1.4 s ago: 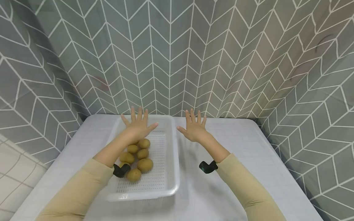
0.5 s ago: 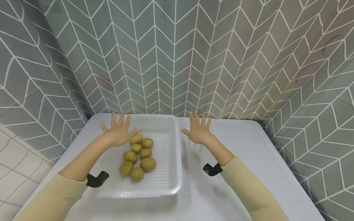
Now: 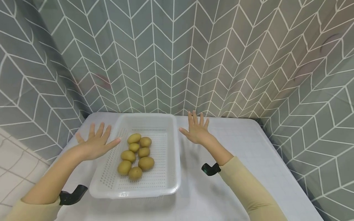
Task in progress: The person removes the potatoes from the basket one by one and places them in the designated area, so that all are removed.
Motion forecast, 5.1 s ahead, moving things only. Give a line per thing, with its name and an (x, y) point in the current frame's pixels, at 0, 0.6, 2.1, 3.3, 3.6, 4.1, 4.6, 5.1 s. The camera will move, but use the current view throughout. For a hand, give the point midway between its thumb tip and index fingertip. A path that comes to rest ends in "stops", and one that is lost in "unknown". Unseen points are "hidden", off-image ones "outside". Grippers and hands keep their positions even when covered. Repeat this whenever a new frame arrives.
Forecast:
left hand: (112, 134) (109, 161) (106, 175) stops
right hand: (184, 120) (183, 121) (173, 117) (143, 119) (129, 125) (114, 136) (113, 147) (116, 157)

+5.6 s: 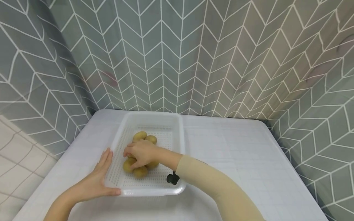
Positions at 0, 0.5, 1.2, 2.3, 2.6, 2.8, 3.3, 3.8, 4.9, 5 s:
yellow potato: (129, 166) (128, 165) (128, 164) (125, 137) (127, 131) (129, 130) (140, 125) (151, 123) (172, 118) (175, 117)
right hand: (125, 165) (127, 168) (126, 167) (122, 139) (124, 133) (127, 131) (137, 126) (148, 124) (170, 119) (173, 118)

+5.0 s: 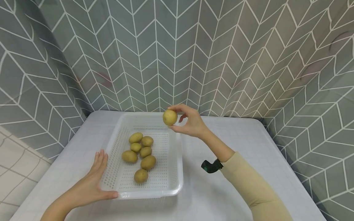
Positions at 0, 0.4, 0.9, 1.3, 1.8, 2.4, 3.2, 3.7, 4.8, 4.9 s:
yellow potato: (170, 117) (178, 115) (188, 115) (195, 115) (200, 115) (203, 120) (202, 131) (202, 136) stops
right hand: (168, 119) (177, 117) (188, 116) (194, 116) (199, 117) (202, 121) (201, 132) (200, 138) (202, 133) (202, 131)

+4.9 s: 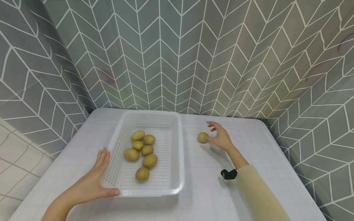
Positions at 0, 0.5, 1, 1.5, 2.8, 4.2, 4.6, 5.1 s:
right hand: (205, 131) (203, 126) (200, 121) (194, 118) (170, 115) (134, 128) (122, 136) (117, 141)

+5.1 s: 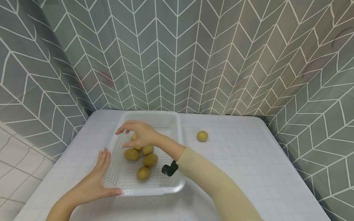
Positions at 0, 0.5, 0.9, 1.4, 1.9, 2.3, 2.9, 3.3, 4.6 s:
oblong yellow potato: (132, 155) (132, 155) (132, 155) (131, 155) (131, 156) (130, 154) (131, 137) (131, 132) (142, 118)
right hand: (116, 141) (119, 146) (123, 153) (128, 156) (129, 158) (128, 155) (127, 140) (128, 134) (139, 120)

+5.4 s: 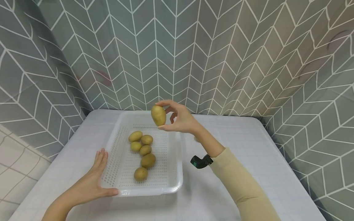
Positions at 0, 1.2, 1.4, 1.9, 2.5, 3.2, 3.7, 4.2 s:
oblong yellow potato: (158, 115) (185, 113) (189, 113) (198, 115) (207, 116) (216, 115) (219, 116) (217, 121)
right hand: (156, 117) (183, 115) (188, 115) (196, 116) (206, 117) (216, 116) (218, 117) (217, 121)

